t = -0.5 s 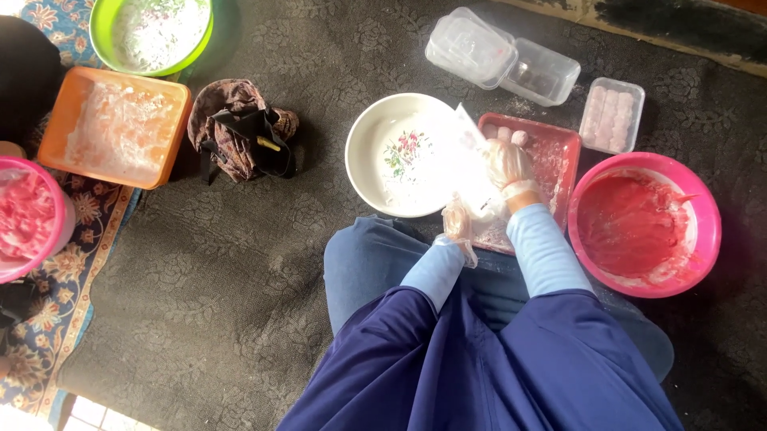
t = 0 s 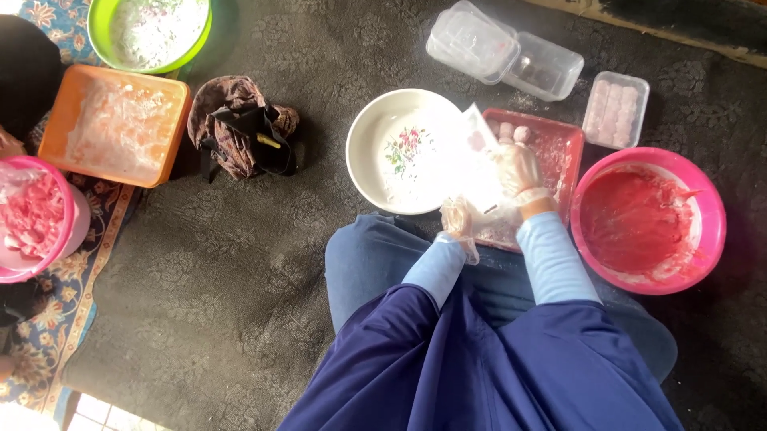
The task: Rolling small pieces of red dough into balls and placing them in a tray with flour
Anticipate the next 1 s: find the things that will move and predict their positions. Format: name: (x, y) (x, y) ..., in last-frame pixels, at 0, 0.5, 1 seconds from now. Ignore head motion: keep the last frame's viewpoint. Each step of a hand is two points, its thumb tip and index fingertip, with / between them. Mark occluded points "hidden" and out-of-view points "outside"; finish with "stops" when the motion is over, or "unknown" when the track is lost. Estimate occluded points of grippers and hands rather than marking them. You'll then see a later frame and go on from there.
plastic bag of white flour: (478, 162) (498, 163) (501, 84)
left hand: (459, 200)/(455, 197) (453, 183)/(456, 180) (442, 149)/(434, 135)
right hand: (482, 152)/(489, 152) (530, 142)/(536, 129) (518, 59)/(514, 56)

